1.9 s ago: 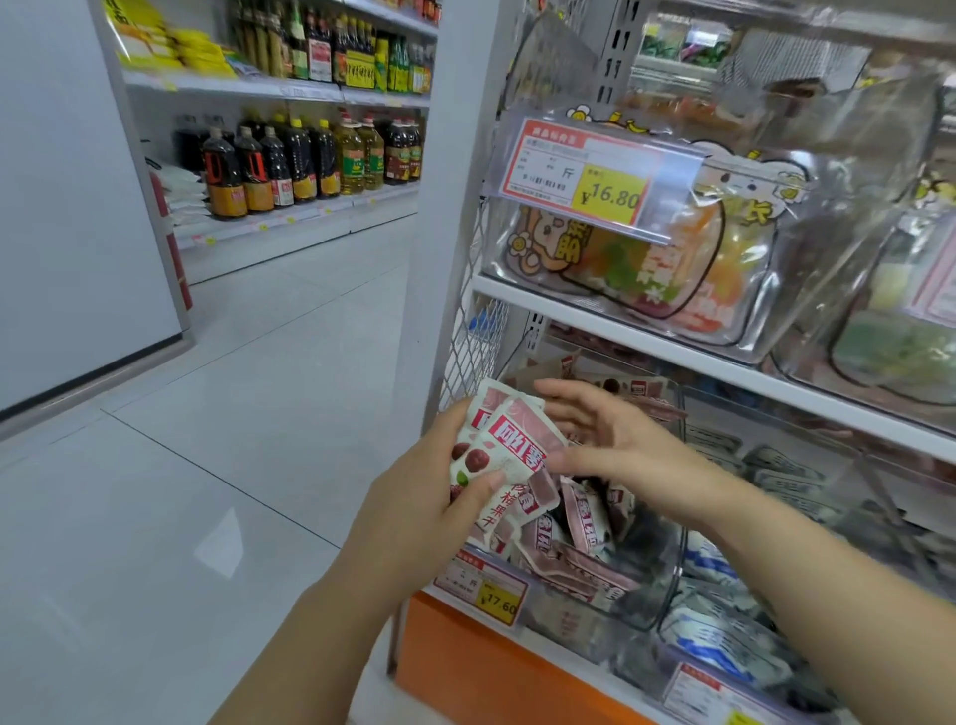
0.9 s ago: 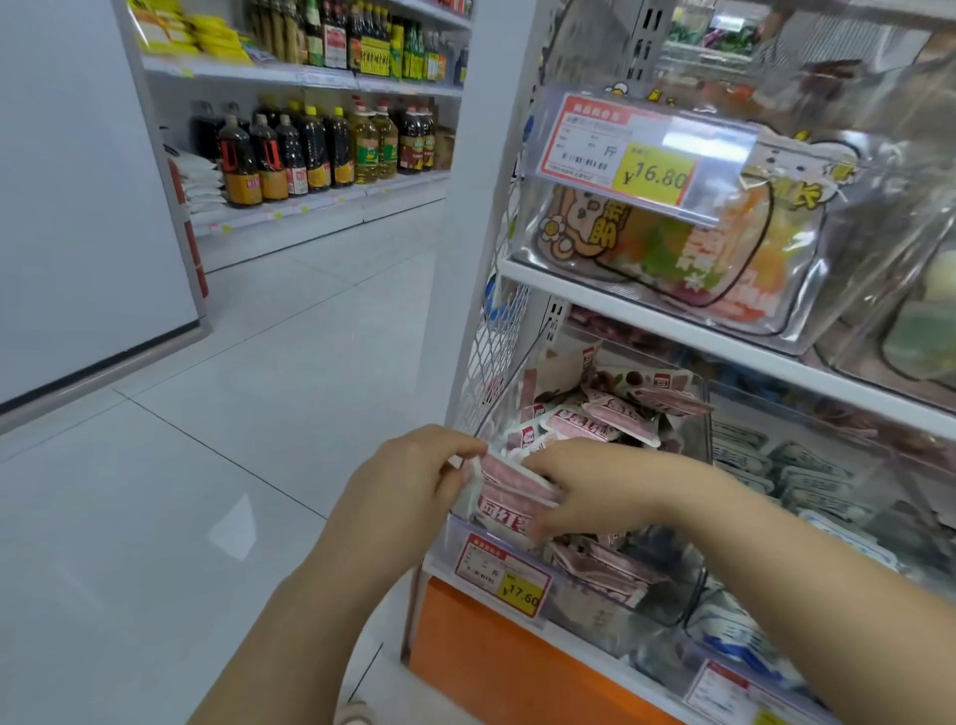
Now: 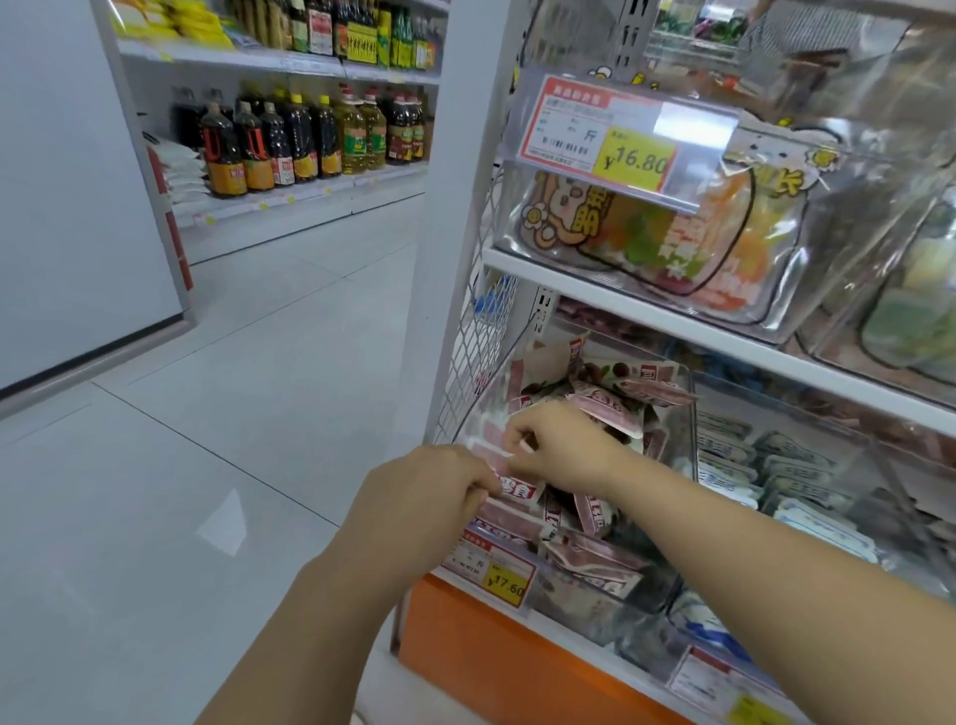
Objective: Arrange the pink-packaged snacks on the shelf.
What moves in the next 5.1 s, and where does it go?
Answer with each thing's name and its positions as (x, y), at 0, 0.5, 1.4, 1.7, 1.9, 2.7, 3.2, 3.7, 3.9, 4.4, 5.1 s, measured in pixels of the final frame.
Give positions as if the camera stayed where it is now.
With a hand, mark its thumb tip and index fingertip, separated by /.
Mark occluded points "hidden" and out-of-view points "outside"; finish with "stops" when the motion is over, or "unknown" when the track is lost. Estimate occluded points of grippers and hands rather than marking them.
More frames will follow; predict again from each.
small stack of pink snack packets: (508, 519) (514, 503) hidden hidden hidden hidden hidden hidden hidden hidden (502, 481)
pink and white snack packet: hidden hidden (647, 489) (828, 557) (930, 564) (838, 520) (840, 522) (866, 528) (876, 531) (672, 462) (612, 511)
pink and white snack packet: hidden hidden hidden hidden hidden (598, 493) (628, 499) (640, 532) (621, 539) (631, 549) (611, 537)
left hand: (489, 469)/(510, 470) (487, 464)/(517, 454) (597, 458)/(615, 471) (713, 477)/(751, 494) (816, 500)/(836, 504) (562, 497)/(558, 492) (614, 471)/(620, 457) (629, 509)/(626, 520) (589, 515)/(625, 529) (609, 524)/(637, 512) (498, 422)/(529, 420)
right hand: (495, 468)/(516, 462) (516, 448)/(504, 445) (715, 559)/(679, 518) (748, 552)/(774, 438) (758, 536)/(780, 485) (783, 527)/(770, 489) (784, 539)/(772, 500) (803, 535)/(787, 496) (800, 539)/(802, 495) (652, 461)/(643, 423) (581, 458)/(572, 455)

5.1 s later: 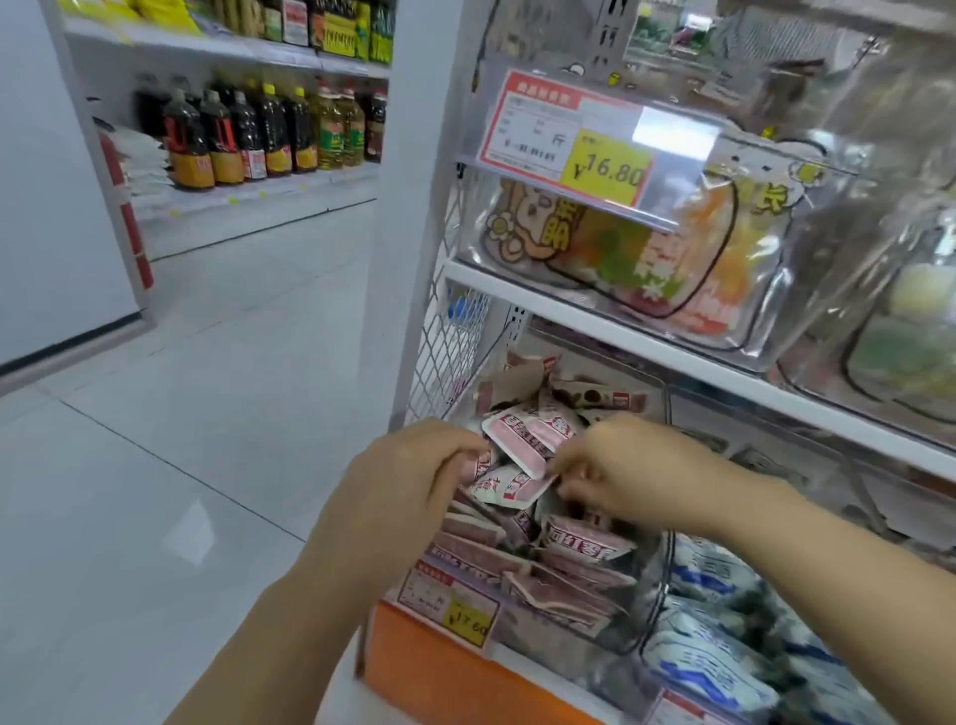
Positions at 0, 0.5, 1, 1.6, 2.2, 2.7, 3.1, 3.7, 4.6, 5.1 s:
pink and white snack packet: (505, 484) (510, 453) (516, 442) (516, 422) (519, 469) (450, 422) (493, 431) (545, 469) (474, 427) (355, 368)
pink and white snack packet: hidden hidden hidden hidden hidden (541, 423) (609, 530) (594, 481) (533, 478) (416, 387)
left hand: (463, 447)/(496, 444) (460, 434)/(491, 423) (524, 455)/(501, 414) (536, 459)/(534, 376) (514, 470)/(527, 449) (449, 413)/(452, 404) (501, 450)/(504, 405) (605, 527)/(584, 435) (563, 487)/(532, 426) (434, 416)/(384, 371)
right hand: (552, 483)/(543, 478) (544, 435)/(570, 449) (583, 413)/(564, 415) (509, 430)/(510, 386) (572, 414)/(540, 440) (548, 426)/(553, 411) (663, 471)/(645, 451) (603, 401)/(587, 400) (530, 430)/(547, 379) (522, 445)/(505, 428)

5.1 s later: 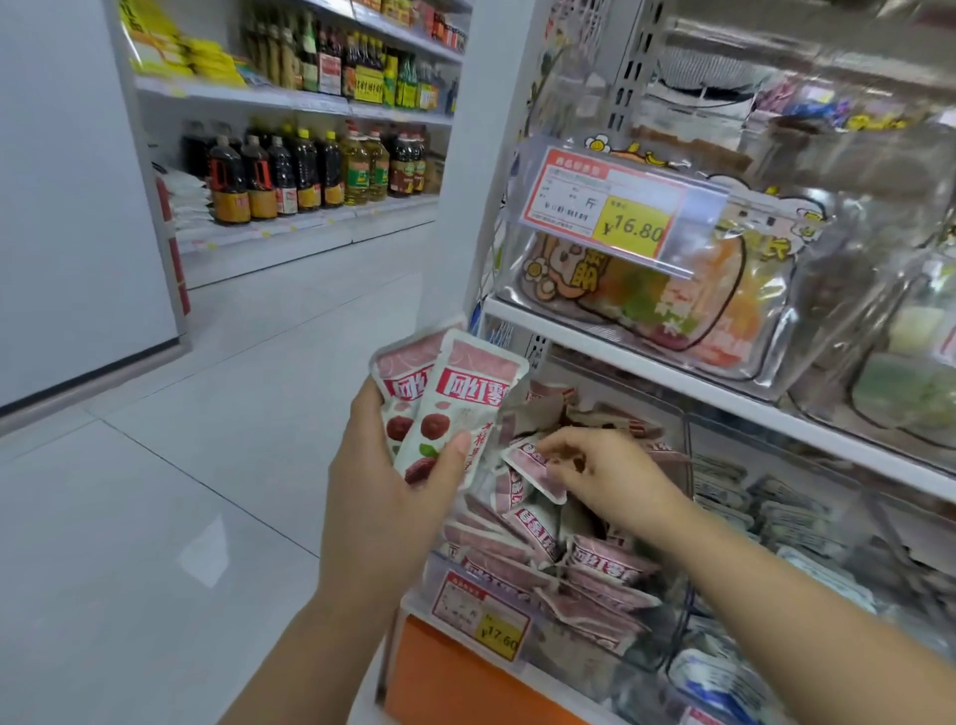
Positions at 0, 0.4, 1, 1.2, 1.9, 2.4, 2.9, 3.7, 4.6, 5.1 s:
pink and white snack packet: (406, 392) (409, 381) (435, 394) (427, 384) (427, 380) stops
pink and white snack packet: (459, 410) (460, 397) (480, 413) (476, 406) (476, 400) stops
pink and white snack packet: (535, 466) (541, 453) (583, 450) (575, 460) (620, 444) stops
pink and white snack packet: hidden hidden (575, 515) (575, 515) (558, 499) (546, 487) (545, 471) (496, 506) stops
left hand: (473, 436)/(433, 395) (468, 426)/(421, 376) (486, 443)/(440, 384) (483, 436)/(433, 375) (492, 428)/(452, 373) (495, 432)/(457, 371) (490, 431)/(447, 378) (489, 434)/(442, 371) (482, 429)/(432, 366) (488, 429)/(429, 363)
right hand: (547, 467)/(530, 450) (562, 470)/(560, 461) (603, 460)/(578, 445) (577, 494)/(556, 447) (515, 538)/(498, 520) (532, 472)/(546, 474) (555, 447)/(524, 425) (497, 511)/(510, 520) (556, 478)/(554, 479) (551, 455)/(530, 457)

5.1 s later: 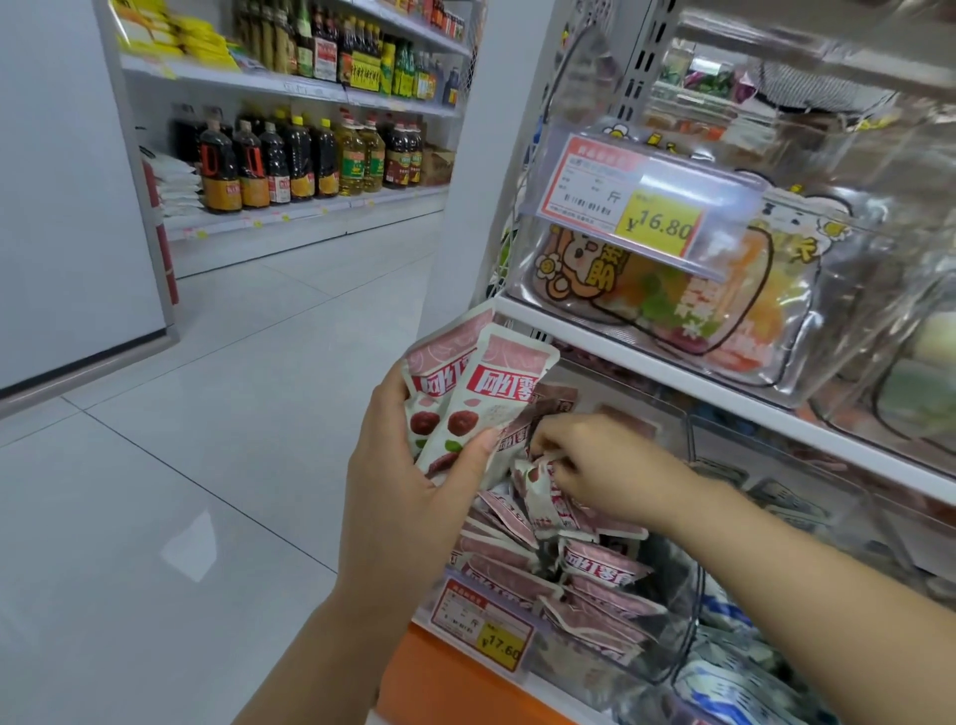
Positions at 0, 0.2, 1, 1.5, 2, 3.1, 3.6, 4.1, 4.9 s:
pink and white snack packet: (436, 377) (436, 376) (437, 377) (434, 377) (436, 375) (519, 427) (645, 511) (479, 399) (488, 384)
pink and white snack packet: (488, 399) (488, 399) (491, 397) (488, 396) (488, 398) (554, 464) (667, 606) (508, 442) (512, 421)
pink and white snack packet: (547, 498) (541, 490) (520, 476) (508, 482) (531, 481) stops
left hand: (500, 434)/(437, 363) (498, 432)/(437, 362) (500, 431)/(439, 363) (502, 431)/(451, 366) (493, 434)/(446, 368) (564, 500)/(542, 421) (695, 623)/(677, 532) (527, 457)/(510, 387) (535, 444)/(502, 360)
right hand: (557, 458)/(535, 459) (534, 447)/(512, 442) (521, 515)/(490, 435) (497, 494)/(500, 467) (507, 559)/(494, 531) (595, 524)/(616, 413) (666, 603)/(673, 487) (577, 427)/(558, 415) (538, 424)/(518, 409)

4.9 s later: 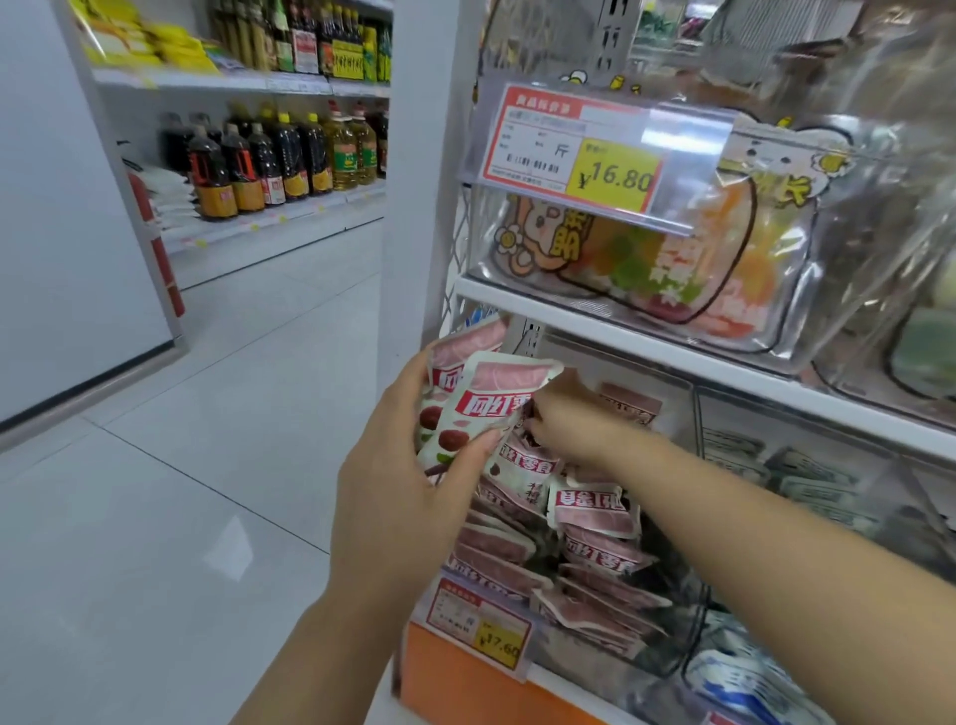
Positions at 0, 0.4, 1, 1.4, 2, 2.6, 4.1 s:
pink and white snack packet: (451, 374) (455, 376) (513, 386) (524, 363) hidden hidden hidden
pink and white snack packet: (481, 411) (485, 411) (540, 415) (543, 384) (523, 377) (557, 386) (557, 386)
pink and white snack packet: (523, 468) (523, 468) (523, 468) (523, 468) (523, 468) (556, 454) (526, 480)
left hand: (506, 435)/(465, 347) (510, 438)/(457, 346) (549, 438)/(540, 368) (556, 389)/(544, 347) (553, 381)/(533, 338) (537, 447)/(566, 379) (460, 471)/(512, 438)
right hand: (530, 409)/(509, 395) (609, 412)/(603, 402) (561, 434)/(553, 428) (563, 445)/(546, 435) (574, 445)/(557, 450) (589, 482)/(568, 437) (533, 470)/(515, 455)

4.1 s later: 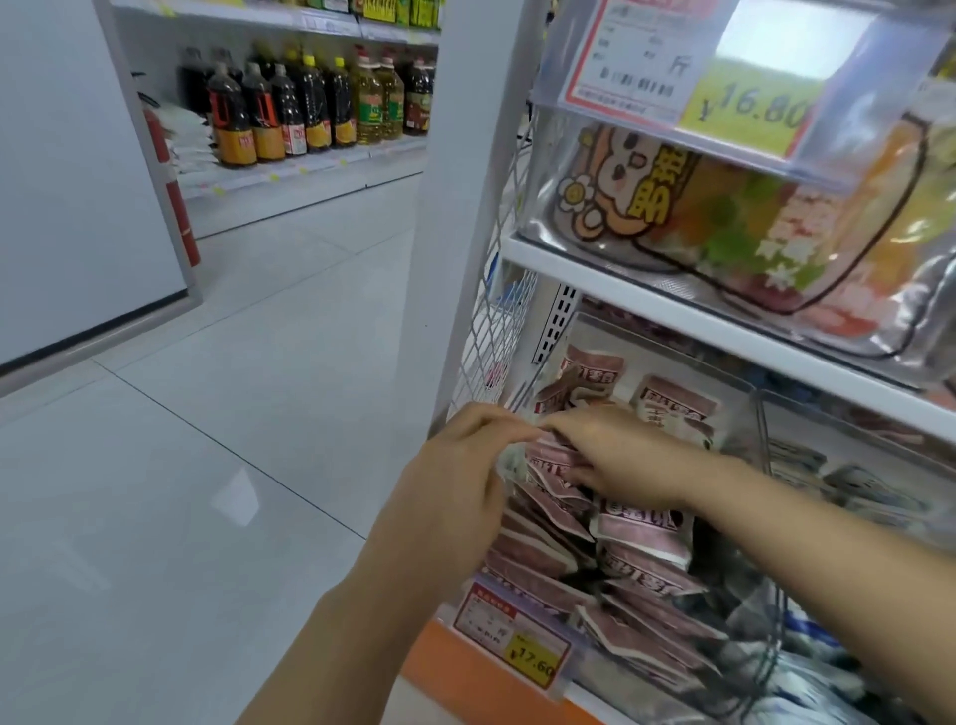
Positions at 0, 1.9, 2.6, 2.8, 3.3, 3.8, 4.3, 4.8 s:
pink and white snack packet: (554, 472) (563, 520) (535, 490) (536, 488) (521, 481) (548, 487) hidden hidden
pink and white snack packet: hidden hidden hidden hidden (645, 441) (651, 433) (717, 520) (569, 423)
pink and white snack packet: hidden hidden (687, 443) (687, 443) (687, 443) (676, 443) (665, 444) (655, 444)
left hand: (485, 460)/(546, 428) (520, 509)/(545, 495) (503, 523)/(526, 523) (502, 521)/(522, 520) (496, 513)/(512, 505) (528, 544)/(549, 517) (730, 614)/(721, 456) (603, 448)/(588, 396)
right hand: (560, 461)/(541, 442) (540, 485)/(557, 495) (548, 491)/(581, 512) (538, 492)/(563, 519) (513, 483)/(556, 504) (672, 470)/(657, 450) (766, 528)/(752, 483) (656, 472)/(637, 433)

